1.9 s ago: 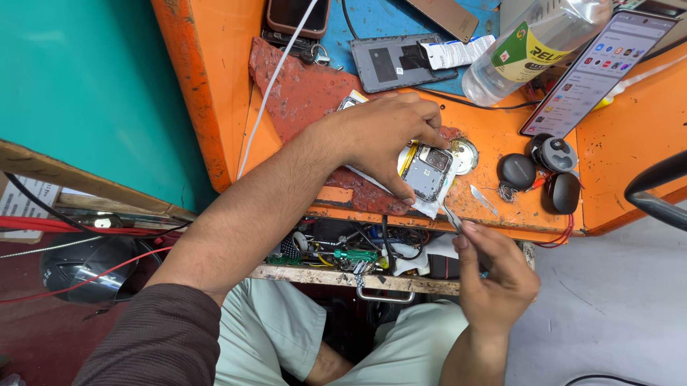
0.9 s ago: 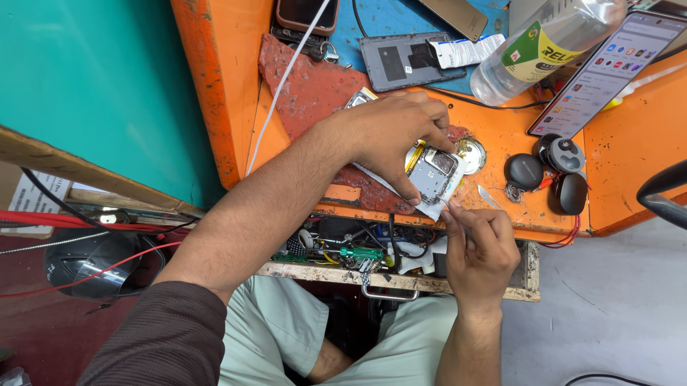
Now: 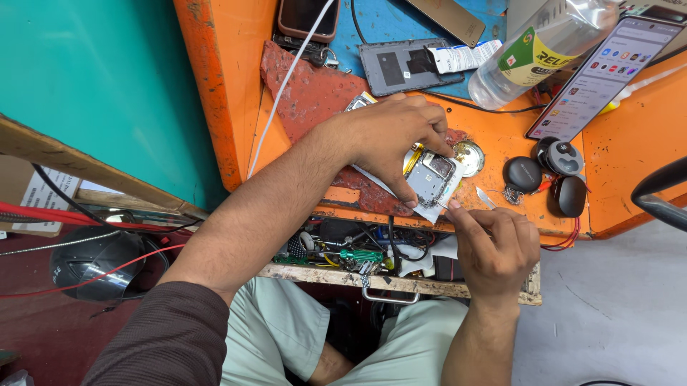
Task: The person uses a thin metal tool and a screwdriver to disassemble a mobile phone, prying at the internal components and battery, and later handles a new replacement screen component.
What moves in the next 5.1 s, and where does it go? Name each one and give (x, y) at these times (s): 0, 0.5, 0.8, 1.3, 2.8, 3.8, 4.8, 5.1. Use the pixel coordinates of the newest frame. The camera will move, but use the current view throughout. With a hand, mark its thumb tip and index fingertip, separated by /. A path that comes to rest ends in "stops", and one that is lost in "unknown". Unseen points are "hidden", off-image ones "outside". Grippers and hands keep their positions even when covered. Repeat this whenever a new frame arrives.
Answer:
curved metal tweezers: (455, 216) (469, 220) (454, 219) (452, 213) (452, 223) stops
left hand: (402, 211)/(451, 156) (405, 211)/(453, 157) (398, 213)/(451, 160) (396, 213)/(450, 164) (393, 217)/(450, 166) (425, 201)/(448, 161) (423, 204)/(441, 164) (424, 207)/(442, 165)
right hand: (454, 212)/(454, 206) (453, 215)/(463, 209) (454, 220)/(461, 224) (450, 212)/(457, 204) (442, 225)/(452, 220) (446, 217)/(448, 205) (436, 218)/(450, 216) (439, 218)/(444, 209)

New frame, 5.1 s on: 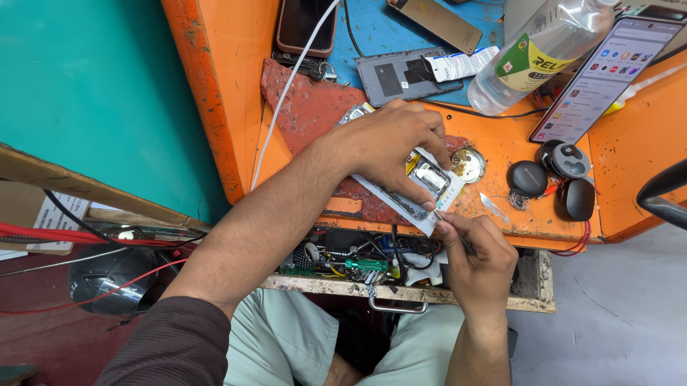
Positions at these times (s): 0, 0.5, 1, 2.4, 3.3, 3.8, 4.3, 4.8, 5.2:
curved metal tweezers: (451, 228) (450, 231) (453, 231) (455, 230) (447, 187) (447, 130) (461, 145) (468, 158) (479, 156)
small scalpel blade: (494, 207) (494, 207) (494, 207) (494, 207) (489, 197) (474, 229) (484, 202) (495, 171) (490, 173)
left hand: (424, 214)/(442, 170) (426, 214)/(440, 173) (425, 211)/(440, 175) (426, 210)/(440, 173) (464, 169)/(457, 173) (466, 112)/(489, 123) (485, 153)/(506, 150) (489, 178)/(517, 157) (490, 177)/(518, 164)
right hand: (441, 223)/(446, 214) (444, 227)/(453, 225) (443, 223)/(454, 223) (443, 219)/(455, 218) (480, 222)/(486, 212) (485, 233)/(494, 230) (521, 187)/(523, 180) (500, 176)/(509, 183) (493, 183)/(504, 175)

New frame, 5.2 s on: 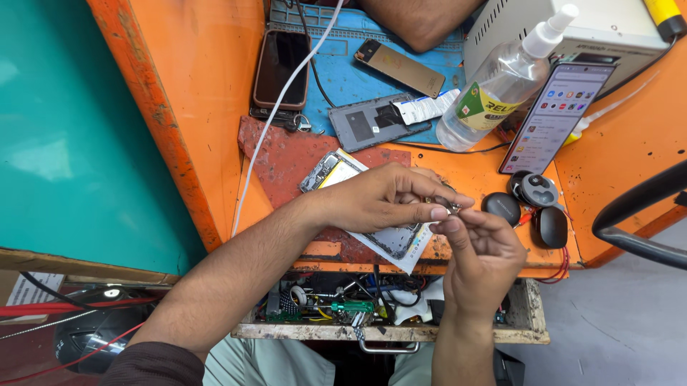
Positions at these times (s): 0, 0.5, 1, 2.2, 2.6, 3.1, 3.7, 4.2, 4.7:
curved metal tweezers: (432, 200) (432, 199) (432, 198) (430, 199) (418, 198) (427, 195) (424, 227) (422, 252) (464, 335)
small scalpel blade: (452, 212) (447, 205) (450, 209) (452, 211) (490, 206) (460, 227) stops
left hand: (441, 220)/(469, 206) (441, 214)/(454, 201) (442, 215)/(439, 213) (443, 216)/(426, 212) (448, 215)/(420, 211) (442, 205)/(451, 204) (405, 144)/(408, 146) (410, 222)/(425, 212) (401, 204)/(403, 214)
right hand: (453, 222)/(463, 214) (460, 221)/(461, 211) (460, 226)/(463, 215) (461, 224)/(463, 213) (485, 220)/(497, 213) (456, 229)/(474, 214) (429, 251)/(410, 258) (446, 262)/(411, 269) (488, 341)/(467, 323)

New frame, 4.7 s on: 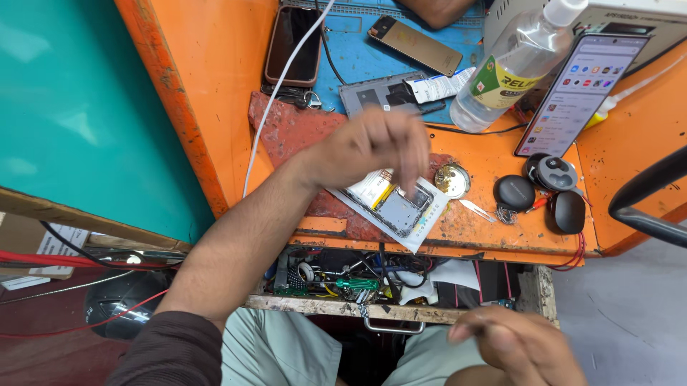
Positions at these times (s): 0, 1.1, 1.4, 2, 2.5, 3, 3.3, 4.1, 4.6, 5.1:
curved metal tweezers: (472, 314) (478, 253) (467, 257) (454, 257) (465, 251) (464, 247) (463, 245) (472, 240) (464, 233) (448, 221)
left hand: (415, 177)/(417, 188) (405, 239)/(436, 178) (404, 237)/(434, 179) (401, 244)/(430, 183) (403, 244)/(431, 182) (402, 246)/(431, 183) (400, 245)/(433, 182) (399, 247)/(431, 183) stops
right hand: (497, 321)/(476, 303) (449, 232)/(462, 223) (444, 239)/(456, 234) (434, 232)/(442, 228) (446, 230)/(455, 228) (444, 226)/(453, 226) (442, 224)/(449, 220) (454, 236)/(460, 218) (452, 229)/(459, 217) (453, 220)/(455, 219)

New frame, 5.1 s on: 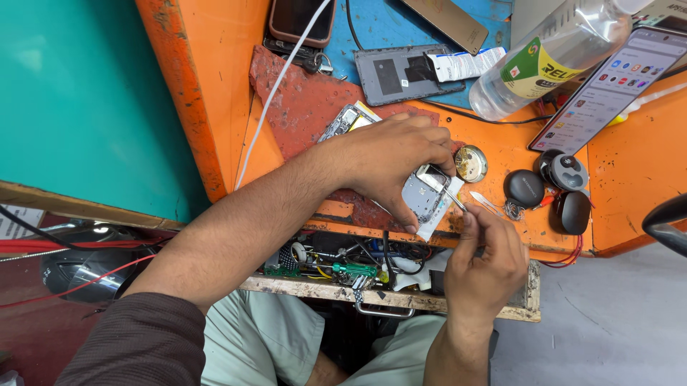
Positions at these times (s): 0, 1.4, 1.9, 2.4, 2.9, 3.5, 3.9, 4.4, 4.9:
curved metal tweezers: (464, 210) (461, 231) (461, 232) (467, 223) (464, 212) (466, 208) (466, 217) (470, 217) (458, 220)
right hand: (470, 210)/(472, 209) (450, 217)/(463, 210) (451, 210)/(457, 206) (448, 212)/(459, 207) (456, 204)/(463, 200) (458, 208)/(465, 196) (451, 208)/(467, 203) (455, 207)/(462, 203) (461, 210)/(466, 201)

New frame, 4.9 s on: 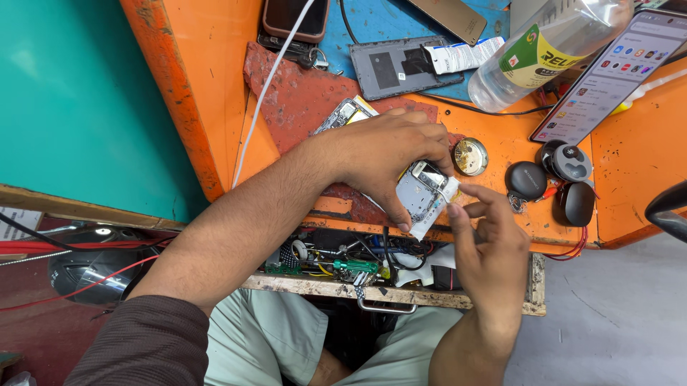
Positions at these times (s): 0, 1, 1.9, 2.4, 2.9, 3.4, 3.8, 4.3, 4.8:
curved metal tweezers: (457, 214) (458, 233) (496, 266) (457, 217) (471, 219) (484, 222) (469, 223) (453, 215) (467, 226)
left hand: (395, 232)/(446, 174) (431, 161)/(426, 146) (428, 151)/(424, 143) (449, 216)/(451, 200) (443, 196)/(429, 181) (415, 224)/(450, 201) (404, 223)/(449, 163) (399, 224)/(440, 169) (399, 226)/(439, 174)
right hand: (460, 204)/(465, 195) (452, 234)/(459, 222) (496, 260)/(504, 250) (463, 223)/(460, 214) (536, 233)/(529, 229) (478, 219)/(486, 205) (456, 211)/(460, 201) (448, 209)/(448, 197) (449, 211)/(457, 205)

